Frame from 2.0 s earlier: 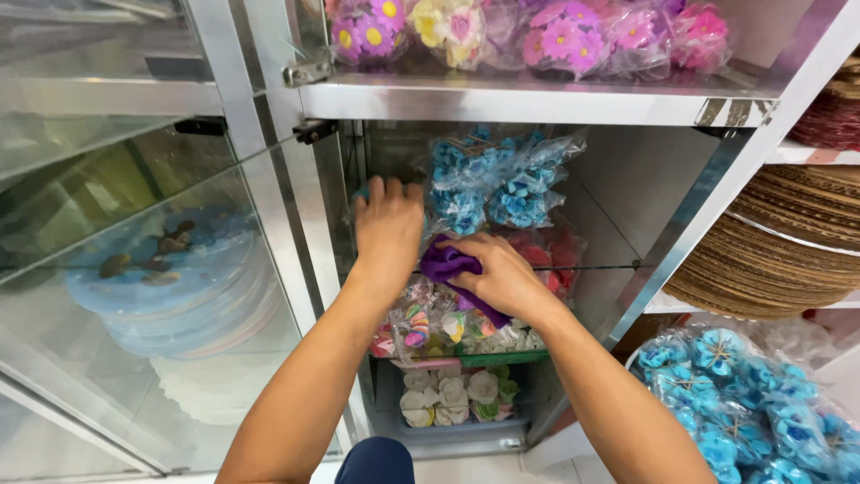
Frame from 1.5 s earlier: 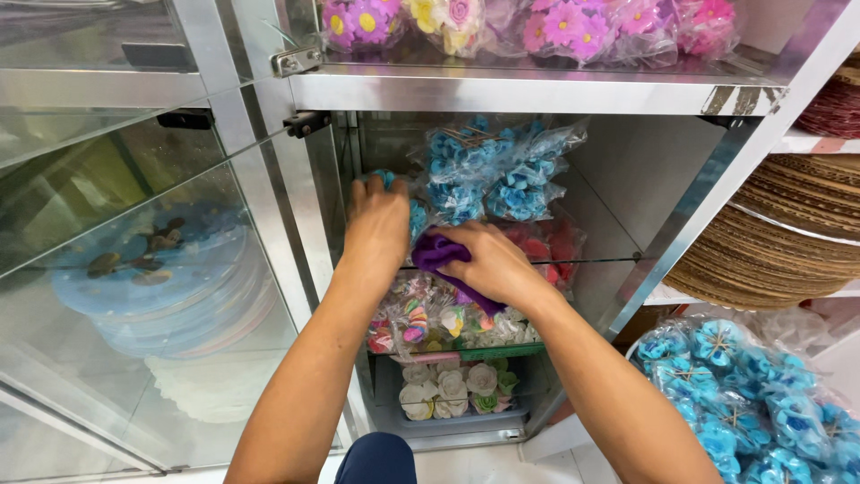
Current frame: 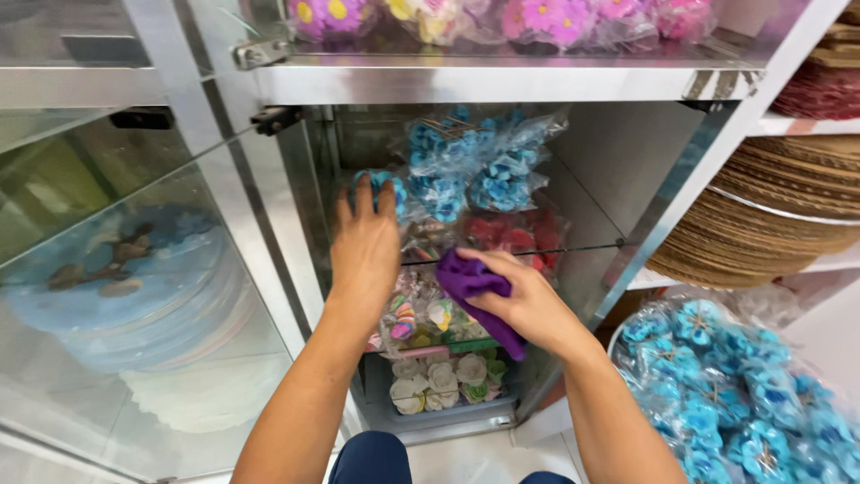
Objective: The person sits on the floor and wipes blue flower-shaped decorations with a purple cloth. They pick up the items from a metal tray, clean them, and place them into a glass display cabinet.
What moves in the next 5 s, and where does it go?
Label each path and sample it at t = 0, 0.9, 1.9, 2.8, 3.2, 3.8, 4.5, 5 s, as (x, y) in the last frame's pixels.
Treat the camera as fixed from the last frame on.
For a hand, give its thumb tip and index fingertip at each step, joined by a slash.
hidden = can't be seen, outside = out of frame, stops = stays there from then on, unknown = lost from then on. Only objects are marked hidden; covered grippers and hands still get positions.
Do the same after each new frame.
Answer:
purple cloth: (474, 289) (724, 398) outside outside outside (729, 404) (584, 386) (561, 379)
bag of blue flowers: hidden hidden (715, 432) (717, 432) (730, 418) (679, 358) (559, 331) (555, 340)
left hand: (398, 234)/(383, 189) (484, 266)/(507, 233) (728, 455)/(731, 406) (722, 453)/(728, 421) (726, 420)/(738, 393) (673, 358)/(666, 336) (540, 356)/(540, 343) (532, 371)/(541, 354)
right hand: (466, 305)/(454, 253) (725, 392)/(782, 374) outside outside outside (709, 409)/(758, 381) (594, 400)/(579, 362) (576, 399)/(563, 356)

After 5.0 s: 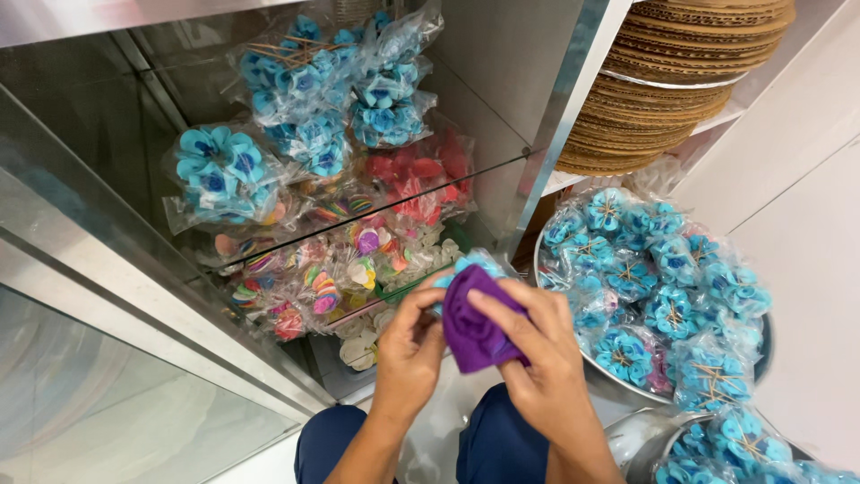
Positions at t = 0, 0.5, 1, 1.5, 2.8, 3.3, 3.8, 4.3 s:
purple cloth: (480, 320) (512, 289) (495, 318) (463, 335) (458, 340) (463, 331) (519, 301) (511, 305)
bag of blue flowers: (468, 277) (456, 288) (443, 280) (450, 274) (445, 275) (446, 274) (449, 286) (469, 276)
left hand: (451, 316)/(457, 297) (447, 324)/(447, 306) (426, 319)/(421, 304) (423, 316)/(422, 301) (417, 315)/(417, 301) (420, 317)/(421, 301) (416, 305)/(400, 289) (453, 313)/(450, 290)
right hand: (499, 334)/(476, 297) (525, 310)/(511, 266) (511, 327)/(487, 297) (498, 346)/(452, 312) (492, 347)/(444, 318) (492, 337)/(452, 309) (511, 301)/(520, 261) (503, 303)/(525, 263)

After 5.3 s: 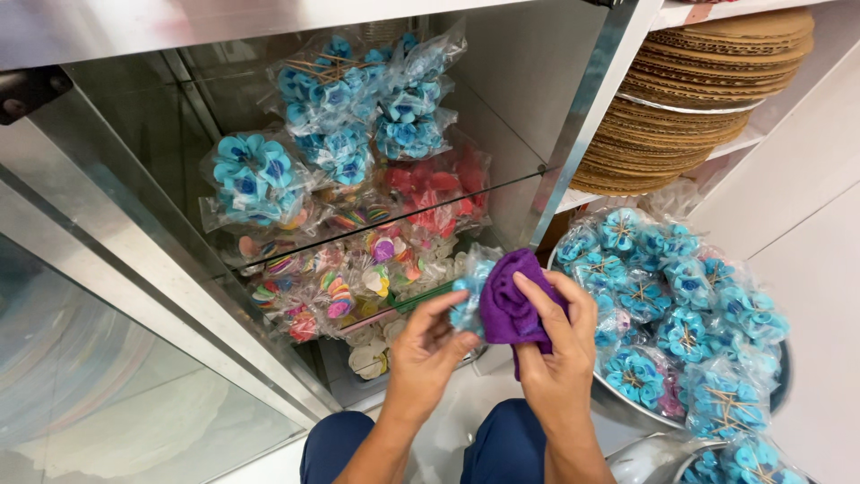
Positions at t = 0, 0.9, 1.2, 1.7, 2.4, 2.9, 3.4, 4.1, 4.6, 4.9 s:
purple cloth: (513, 300) (477, 308) (470, 297) (392, 245) (314, 197) (293, 188) (306, 201) (380, 217) (387, 225) (395, 228)
bag of blue flowers: (474, 290) (452, 275) (420, 264) (309, 183) (223, 132) (228, 122) (226, 151) (252, 150) (260, 140) (257, 137)
left hand: (477, 336)/(465, 296) (447, 323)/(441, 288) (400, 300)/(383, 273) (284, 236)/(266, 222) (238, 168)/(191, 154) (227, 154)/(197, 149) (235, 174)/(154, 146) (257, 211)/(178, 137) (256, 193)/(185, 108) (258, 187)/(181, 106)
right hand: (523, 324)/(521, 278) (491, 327)/(479, 286) (480, 316)/(469, 269) (382, 234)/(383, 181) (285, 187)/(290, 128) (276, 185)/(269, 117) (289, 205)/(279, 138) (365, 208)/(367, 154) (374, 216)/(378, 164) (381, 220)/(386, 168)

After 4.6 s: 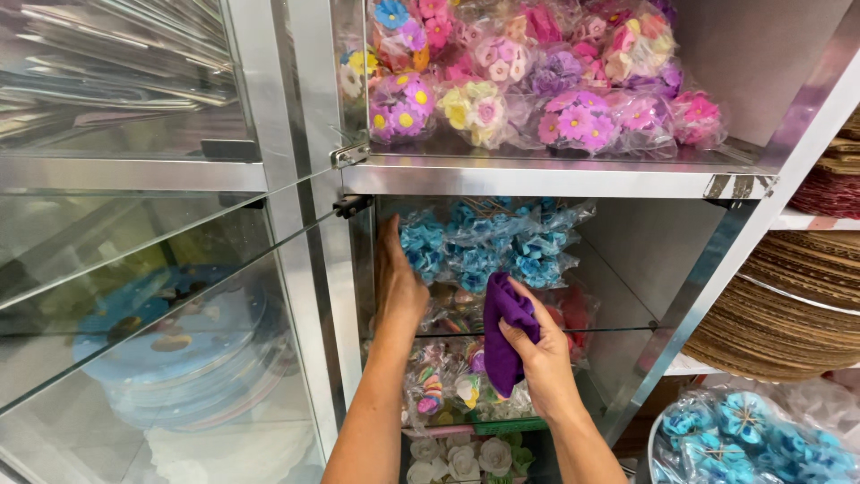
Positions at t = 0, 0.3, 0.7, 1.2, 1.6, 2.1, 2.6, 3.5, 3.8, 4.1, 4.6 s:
purple cloth: (507, 331) (512, 335) (524, 340) (534, 350) (561, 363) (557, 365) (567, 372) outside outside outside outside
left hand: (410, 282)/(391, 218) (412, 278)/(389, 216) (429, 281)/(408, 217) (431, 273)/(408, 215) (427, 265)/(415, 223) (412, 248)/(422, 230) (429, 255)/(413, 214) (693, 472)/(713, 449) outside outside outside
right hand: (500, 320)/(509, 281) (505, 324)/(514, 286) (518, 329)/(526, 291) (528, 340)/(536, 302) (557, 353)/(567, 314) (553, 354)/(563, 316) (563, 361)/(574, 322) outside outside outside outside

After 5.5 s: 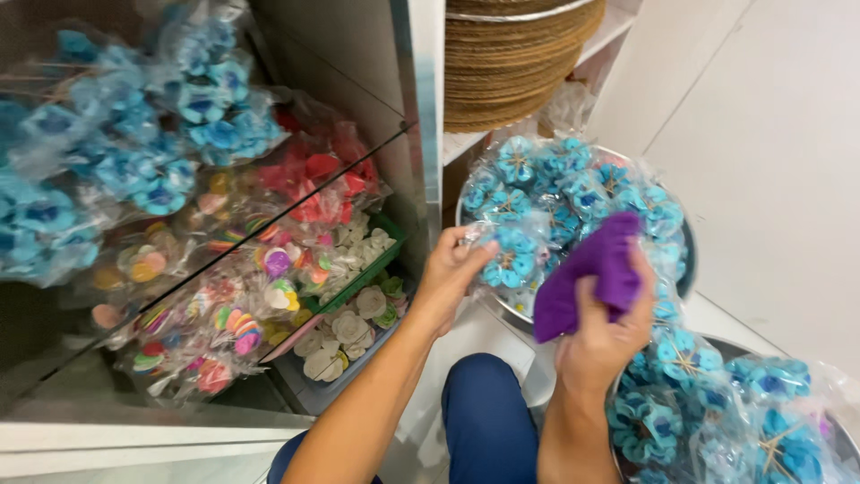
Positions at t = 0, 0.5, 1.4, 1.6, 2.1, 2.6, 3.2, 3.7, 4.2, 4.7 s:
purple cloth: (591, 276) (457, 265) (367, 333) (394, 295) (359, 358) (358, 320) (364, 335) (384, 328) (407, 309) (428, 288)
bag of blue flowers: (509, 257) (428, 257) (346, 257) (350, 272) (354, 262) (369, 256) (357, 263) (375, 267) (380, 279) (392, 296)
left hand: (492, 243)/(479, 233) (420, 272)/(401, 257) (331, 302)/(303, 285) (334, 308)/(309, 289) (329, 304)/(304, 282) (361, 309)/(338, 273) (338, 303)/(322, 275) (358, 311)/(343, 282) (370, 318)/(353, 289) (379, 321)/(360, 291)
right hand: (584, 270)/(638, 247) (451, 277)/(458, 236) (394, 335)/(347, 318) (415, 311)/(382, 275) (400, 356)/(334, 346) (405, 328)/(337, 307) (406, 339)/(340, 324) (421, 334)/(362, 317) (440, 321)/(388, 297) (447, 303)/(415, 273)

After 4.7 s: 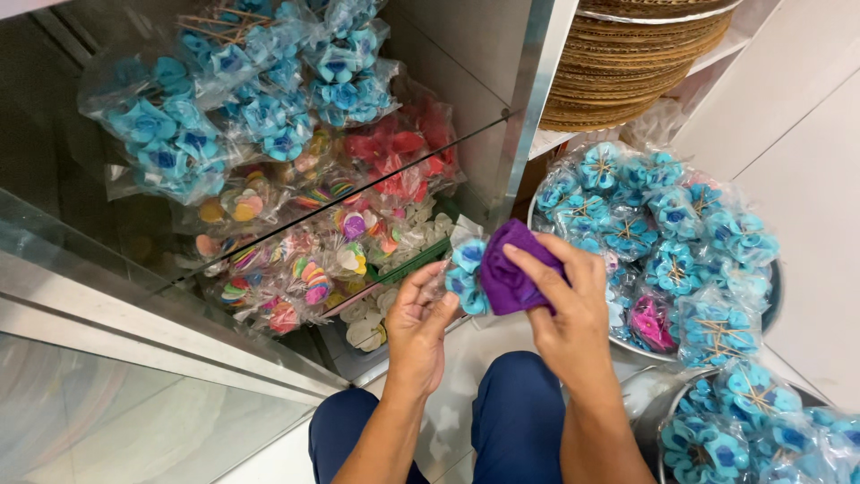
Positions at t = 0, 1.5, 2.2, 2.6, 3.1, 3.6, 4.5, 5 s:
purple cloth: (517, 268) (523, 291) (538, 269) (470, 315) (509, 268) (482, 301) (512, 275) (488, 307)
bag of blue flowers: (468, 273) (489, 303) (497, 282) (449, 257) (459, 273) (457, 264) (464, 276) (460, 266)
left hand: (454, 294)/(438, 263) (448, 297)/(449, 271) (512, 336)/(491, 271) (434, 290)/(417, 254) (458, 301)/(453, 275) (434, 290)/(438, 269) (447, 293)/(450, 273) (437, 295)/(440, 274)
right hand: (530, 286)/(510, 250) (504, 293)/(520, 253) (524, 300)/(543, 252) (479, 332)/(459, 300) (508, 291)/(507, 250) (505, 323)/(474, 286) (528, 295)/(509, 258) (515, 321)/(479, 291)

